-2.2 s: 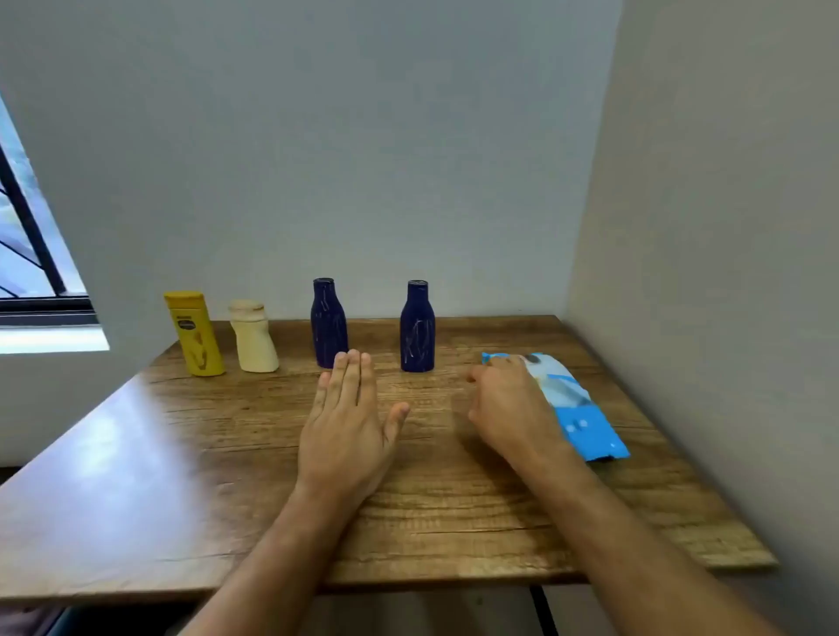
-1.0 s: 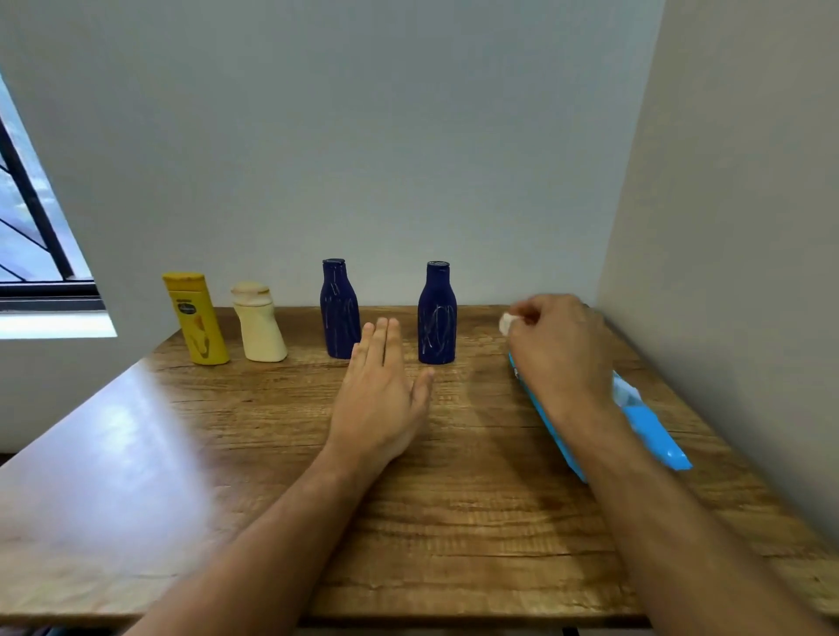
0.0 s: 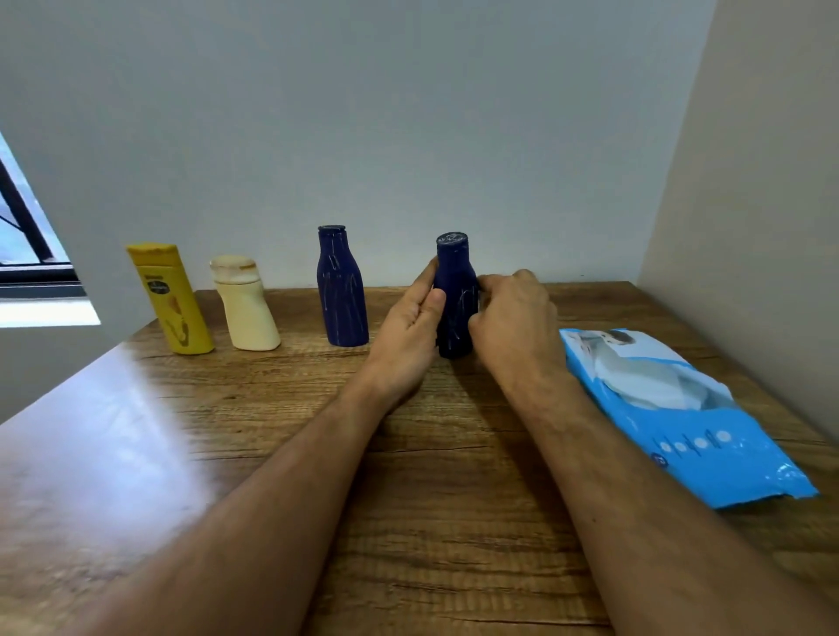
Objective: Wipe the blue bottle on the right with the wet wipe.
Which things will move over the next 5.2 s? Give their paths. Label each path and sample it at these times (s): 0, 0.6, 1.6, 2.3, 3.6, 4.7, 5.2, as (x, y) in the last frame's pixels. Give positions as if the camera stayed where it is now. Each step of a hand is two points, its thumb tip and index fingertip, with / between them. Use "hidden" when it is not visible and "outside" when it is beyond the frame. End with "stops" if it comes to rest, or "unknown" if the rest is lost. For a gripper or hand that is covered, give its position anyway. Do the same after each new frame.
dark blue lotion bottle: (455, 296) (423, 301) (389, 289) (393, 292) (414, 299) (413, 298) (393, 284)
white wet wipe: hidden hidden (449, 277) (415, 272) (423, 264) (414, 270) (407, 289)
left hand: (442, 291)/(443, 256) (398, 264)/(443, 287) (359, 242)/(410, 262) (368, 248)/(426, 268) (390, 254)/(445, 277) (372, 257)/(444, 272) (367, 236)/(425, 246)
right hand: (481, 301)/(474, 281) (461, 293)/(436, 277) (449, 271)/(461, 255) (425, 285)/(412, 261) (430, 277)/(421, 255) (420, 276)/(410, 258) (412, 293)/(398, 282)

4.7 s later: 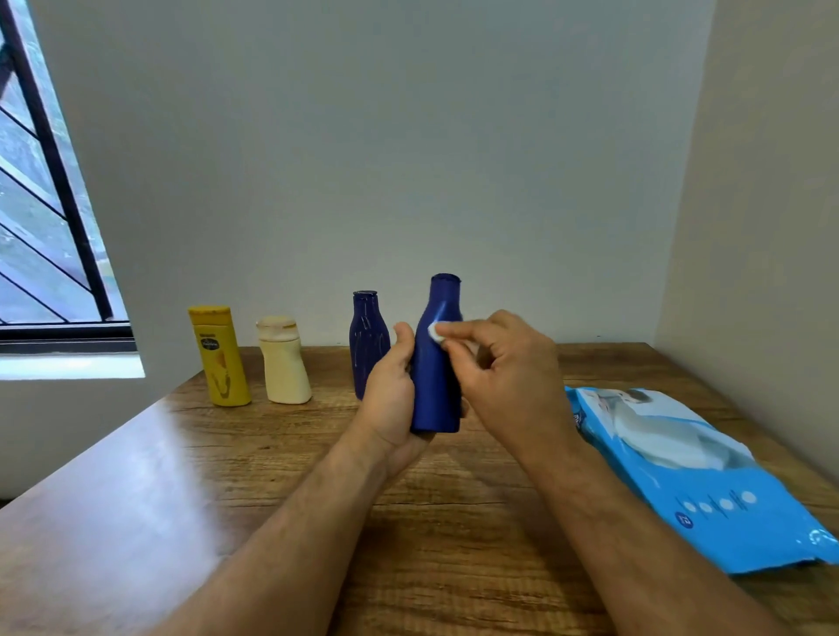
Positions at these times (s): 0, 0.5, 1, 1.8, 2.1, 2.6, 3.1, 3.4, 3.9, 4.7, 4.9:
dark blue lotion bottle: (438, 357) (421, 344) (430, 351) (456, 370) (433, 358) (447, 373) (434, 354) (407, 335) (407, 341) (442, 364) (449, 368)
white wet wipe: (439, 332) (432, 349) (423, 365) (471, 311) (427, 376) (448, 346) (448, 329) (418, 370) (419, 389) (452, 330) (474, 315)
left hand: (402, 320)/(465, 333) (398, 303)/(449, 310) (390, 313)/(454, 328) (432, 326)/(481, 357) (408, 321)/(459, 352) (426, 330)/(471, 367) (414, 309)/(458, 329) (384, 299)/(422, 318) (378, 310)/(425, 329) (445, 339)/(462, 329) (466, 364)/(468, 335)
right hand: (445, 337)/(436, 321) (437, 352)/(425, 342) (429, 369)/(418, 358) (473, 318)/(469, 299) (430, 376)/(413, 363) (454, 349)/(441, 334) (451, 334)/(443, 321) (420, 366)/(412, 359) (418, 384)/(405, 378) (444, 329)/(442, 318) (472, 310)/(466, 304)

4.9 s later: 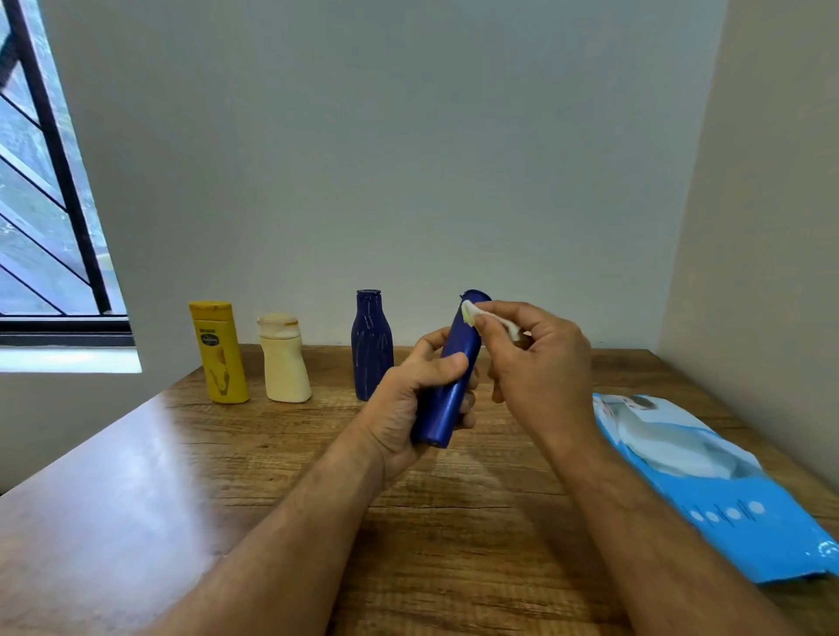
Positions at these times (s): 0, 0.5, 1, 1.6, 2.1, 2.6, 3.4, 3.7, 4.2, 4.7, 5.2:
dark blue lotion bottle: (454, 370) (452, 360) (430, 348) (429, 344) (429, 345) (431, 350) (439, 354) (448, 369) (451, 373) (430, 351) (445, 355)
white wet wipe: (481, 316) (467, 322) (434, 382) (432, 389) (440, 381) (459, 348) (456, 346) (485, 321) (487, 317) (452, 348) (454, 348)
left hand: (472, 365)/(473, 336) (457, 357)/(479, 344) (412, 340)/(451, 334) (414, 336)/(444, 321) (412, 311)/(447, 326) (415, 322)/(446, 333) (419, 326)/(444, 314) (432, 337)/(464, 328) (446, 326)/(477, 358) (421, 323)/(455, 325) (425, 321)/(461, 330)
right hand: (479, 311)/(473, 305) (470, 323)/(460, 310) (434, 384)/(420, 371) (423, 389)/(413, 380) (431, 386)/(421, 377) (455, 350)/(449, 341) (456, 347)/(449, 340) (480, 319)/(477, 312) (481, 317)/(477, 313) (444, 348)/(442, 343) (452, 349)/(444, 344)

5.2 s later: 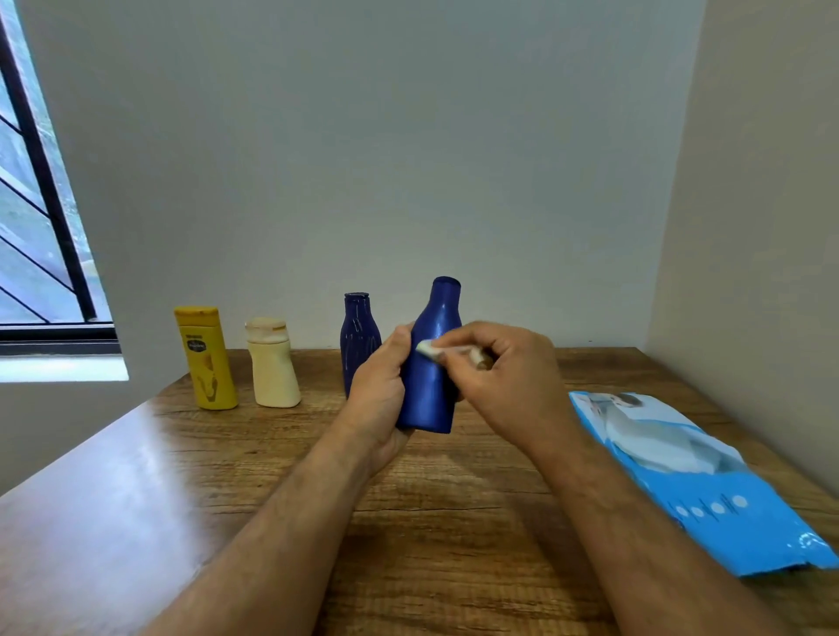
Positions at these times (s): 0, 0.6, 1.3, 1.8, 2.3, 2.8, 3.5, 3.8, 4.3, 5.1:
dark blue lotion bottle: (433, 357) (437, 368) (445, 367) (442, 378) (436, 377) (433, 379) (443, 375) (399, 351) (426, 358) (438, 355)
white wet wipe: (440, 350) (446, 331) (478, 313) (460, 315) (462, 321) (467, 323) (469, 325) (431, 396) (451, 343) (483, 336)
left hand: (412, 324)/(448, 332) (430, 334)/(452, 329) (465, 363)/(449, 313) (471, 359)/(462, 333) (443, 350)/(471, 351) (426, 325)/(470, 349) (422, 332)/(451, 342) (364, 314)/(397, 317) (423, 368)/(413, 324) (425, 385)/(449, 339)
right hand: (439, 351)/(430, 346) (453, 333)/(441, 319) (485, 315)/(474, 301) (469, 318)/(456, 301) (465, 323)/(456, 304) (464, 322)/(457, 308) (468, 327)/(458, 316) (428, 395)/(412, 394) (452, 338)/(445, 336) (472, 327)/(473, 328)

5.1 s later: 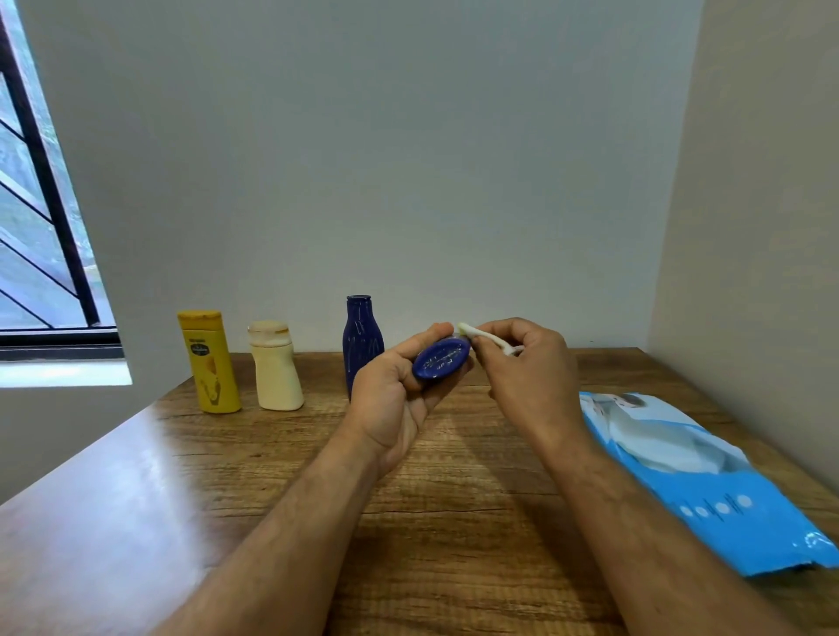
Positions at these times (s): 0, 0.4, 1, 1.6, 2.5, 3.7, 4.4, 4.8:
dark blue lotion bottle: (440, 357) (435, 356) (436, 357) (440, 365) (434, 353) (441, 350) (433, 354) (427, 369)
white wet wipe: (485, 337) (476, 336) (471, 348) (471, 347) (456, 364) (469, 328) stops
left hand: (428, 386)/(451, 341) (464, 372)/(460, 334) (453, 366)/(457, 336) (453, 378)/(465, 347) (450, 375)/(459, 339) (427, 345)/(460, 337) (431, 380)/(425, 298) (434, 367)/(455, 331)
right hand: (474, 329)/(475, 330) (469, 337)/(457, 323) (467, 352)/(454, 335) (461, 345)/(458, 335) (451, 364)/(433, 350) (470, 330)/(456, 307) (475, 328)/(466, 315) (470, 327)/(461, 309)

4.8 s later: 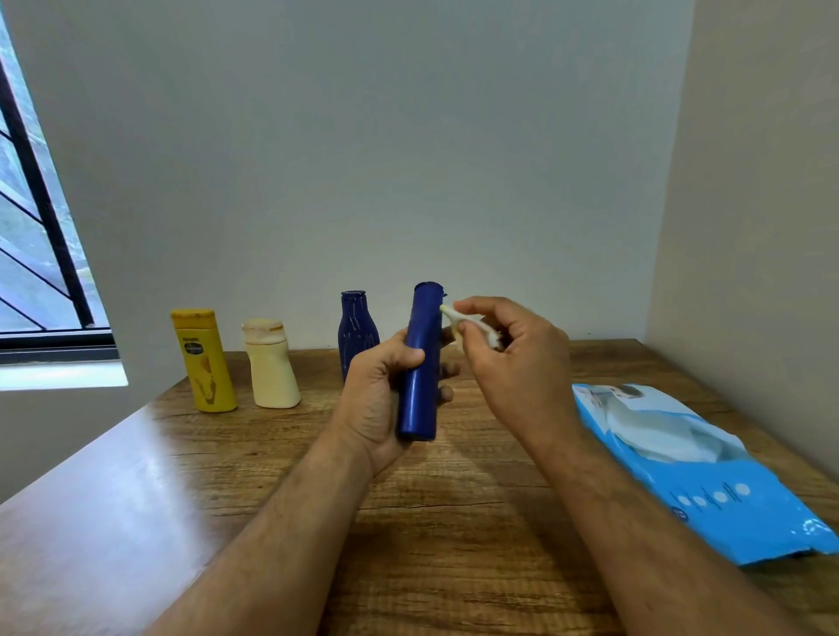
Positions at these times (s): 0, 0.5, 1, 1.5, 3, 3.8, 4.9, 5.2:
dark blue lotion bottle: (422, 363) (426, 371) (429, 363) (432, 364) (426, 359) (425, 361) (425, 384) (427, 384)
white wet wipe: (468, 323) (475, 322) (468, 315) (470, 330) (447, 313) (451, 332) (454, 316) (451, 313)
left hand: (429, 362)/(450, 325) (447, 389)/(448, 324) (440, 400)/(453, 337) (439, 403)/(456, 345) (437, 398)/(431, 339) (434, 396)/(443, 338) (465, 360)/(453, 326) (447, 345)/(451, 339)
right hand: (465, 320)/(455, 302) (471, 317)/(468, 306) (489, 316)/(465, 302) (481, 324)/(459, 319) (455, 328)/(441, 308) (475, 322)/(443, 315) (459, 317)/(454, 296) (460, 313)/(454, 295)

